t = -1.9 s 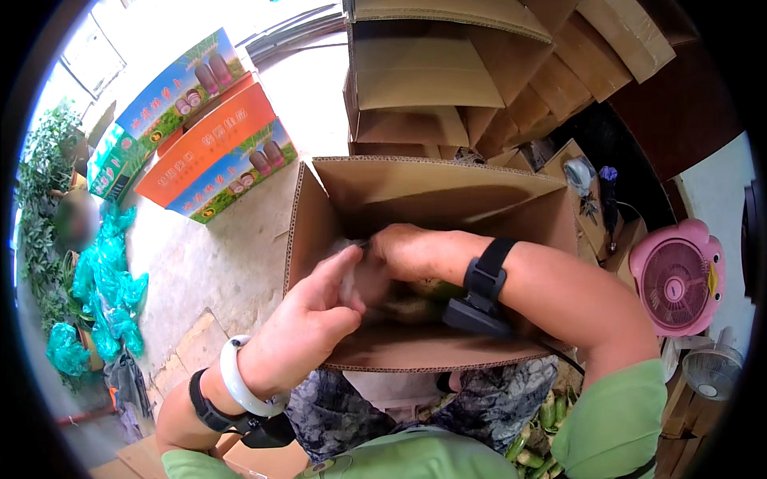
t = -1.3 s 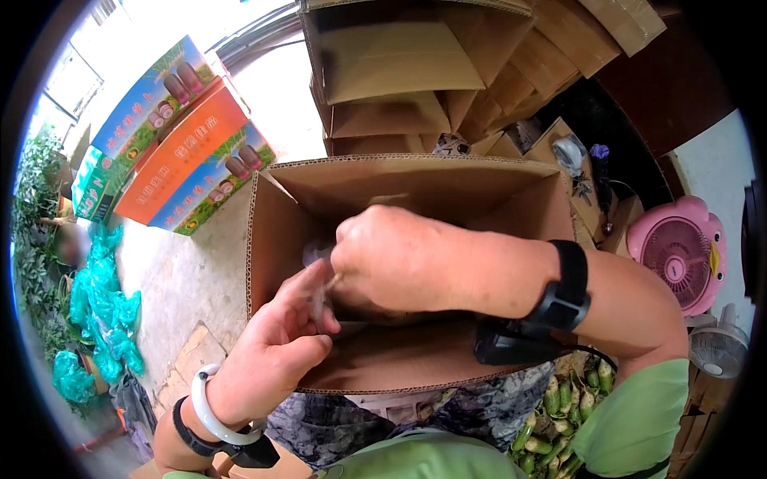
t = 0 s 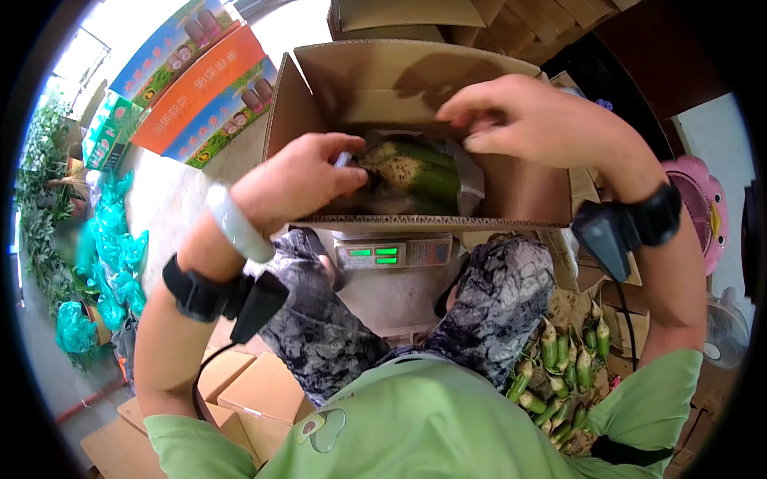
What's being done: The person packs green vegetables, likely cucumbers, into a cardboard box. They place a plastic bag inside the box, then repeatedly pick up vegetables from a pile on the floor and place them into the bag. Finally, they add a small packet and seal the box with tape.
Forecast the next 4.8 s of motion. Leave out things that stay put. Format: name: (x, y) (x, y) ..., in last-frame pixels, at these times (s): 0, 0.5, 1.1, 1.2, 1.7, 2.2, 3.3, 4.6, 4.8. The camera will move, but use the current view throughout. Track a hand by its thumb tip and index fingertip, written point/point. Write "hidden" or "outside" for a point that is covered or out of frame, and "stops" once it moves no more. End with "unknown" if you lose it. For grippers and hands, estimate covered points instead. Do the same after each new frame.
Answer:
left hand: (359, 179)/(362, 150) (365, 169)/(359, 139) (368, 180)/(366, 160) (366, 188)/(369, 167) (368, 187)/(376, 150) (349, 184)/(366, 144) (418, 142)/(413, 110) (422, 136)/(415, 142) (416, 140)/(410, 145)
right hand: (480, 141)/(453, 116) (575, 177)/(555, 158) (477, 150)/(482, 140) (455, 156)/(489, 151) (452, 163)/(458, 171) (404, 131)/(408, 146) (415, 97)/(397, 123) (426, 114)/(414, 135) (424, 115)/(410, 135)

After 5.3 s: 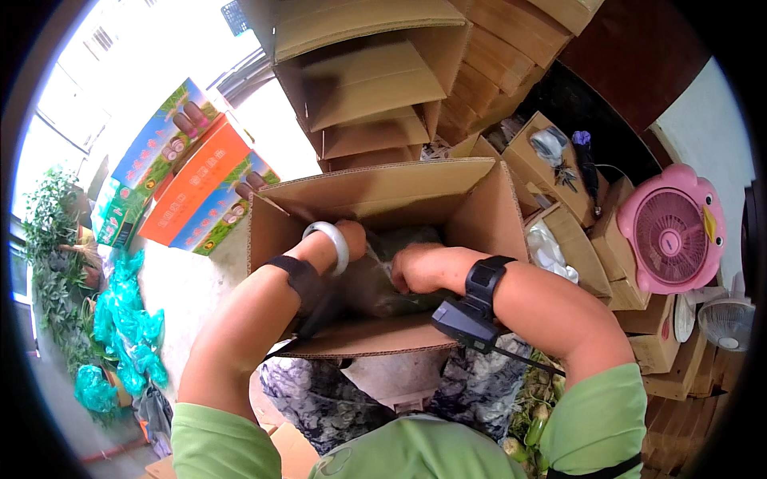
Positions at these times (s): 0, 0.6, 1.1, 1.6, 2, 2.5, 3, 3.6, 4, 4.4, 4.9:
small red and yellow packet: hidden hidden hidden hidden hidden hidden (549, 179) (515, 383) (504, 403) (536, 388) (582, 383)
left hand: (346, 252)/(341, 251) (338, 238)/(352, 219) (273, 306)/(277, 284) (265, 309)/(272, 293) (274, 310)/(276, 299) (266, 316)/(263, 303) (266, 302)/(266, 292) (274, 289)/(268, 270) (272, 297)/(264, 276) (254, 268)/(260, 256) (268, 278)/(271, 259)
right hand: (418, 280)/(406, 289) (490, 225)/(466, 205) (543, 308)/(541, 302) (533, 226)/(528, 220) (489, 202)/(486, 201) (471, 217)/(473, 216) (526, 183)/(526, 169) (507, 384)/(507, 375) (500, 404)/(500, 395) (529, 383)/(529, 374) (571, 373)/(573, 362)

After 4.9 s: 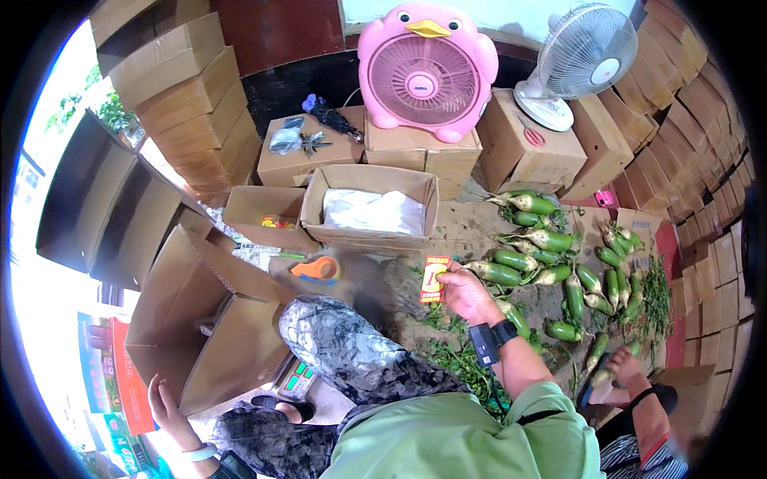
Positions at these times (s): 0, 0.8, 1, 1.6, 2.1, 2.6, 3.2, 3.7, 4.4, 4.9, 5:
clear plastic bag of green radishes: (213, 321) (213, 321) (213, 321) (213, 321) (213, 321) (213, 321) (213, 321) (204, 349) (162, 364) (131, 373) (131, 373)
small red and yellow packet: (435, 279) (386, 257) (374, 242) (193, 308) (196, 317) (206, 337) (190, 359) stops
left hand: (158, 388)/(157, 378) (183, 425)/(173, 415) (181, 419)/(172, 410) (187, 441)/(178, 432) (190, 445)/(181, 436) (191, 446)/(182, 439) (152, 398)/(148, 380) (189, 421)/(189, 424) (232, 408)/(216, 400) (214, 384)/(212, 396) (201, 370)/(202, 382)
right hand: (440, 275)/(434, 264) (403, 269)/(394, 266) (401, 254)/(384, 253) (214, 297)/(204, 299) (211, 319)/(209, 313) (225, 334)/(223, 333) (209, 270)/(235, 238) (197, 251)/(206, 236) (152, 257)/(152, 256) (165, 254)/(165, 257) (173, 269)/(174, 272)

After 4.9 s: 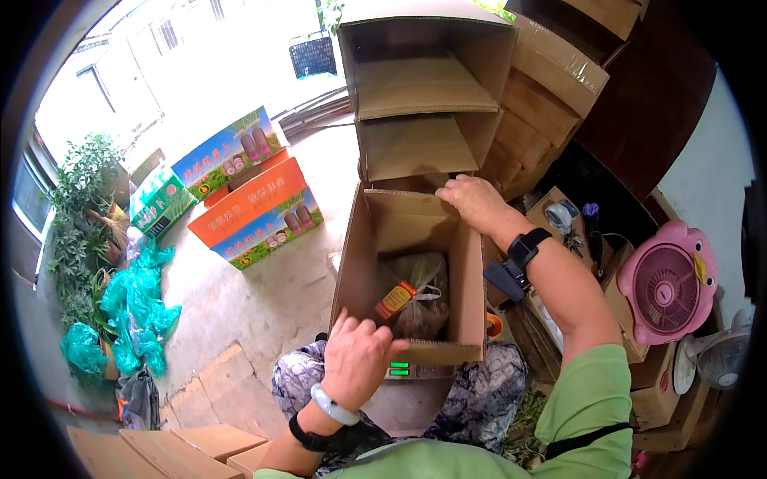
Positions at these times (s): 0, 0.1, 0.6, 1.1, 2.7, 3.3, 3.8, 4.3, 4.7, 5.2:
brown cardboard shipping box: (410, 281) (405, 284) (406, 284) (401, 283) (415, 287) (410, 283) (408, 285) (409, 291) (391, 291) (391, 291)
blue and orange tape dispenser: (493, 325) (493, 325) (493, 325) hidden hidden (481, 319) (492, 301) (414, 214) (397, 228) (391, 227)
left hand: (402, 344)/(382, 346) (400, 321)/(382, 324) (400, 302)/(400, 254) (391, 292)/(400, 259) (410, 321)/(408, 283) (412, 324)/(405, 291) (415, 322)/(411, 287) (422, 319)/(419, 283) (363, 264)/(375, 265) (343, 227)/(362, 229)
right hand: (454, 202)/(448, 202) (448, 220)/(443, 221) (486, 218)/(477, 206) (427, 272)/(419, 255) (454, 262)/(449, 250) (475, 340)/(483, 332) (501, 313)/(501, 311) (440, 209)/(435, 214) (419, 219)/(419, 223) (413, 218)/(416, 223)

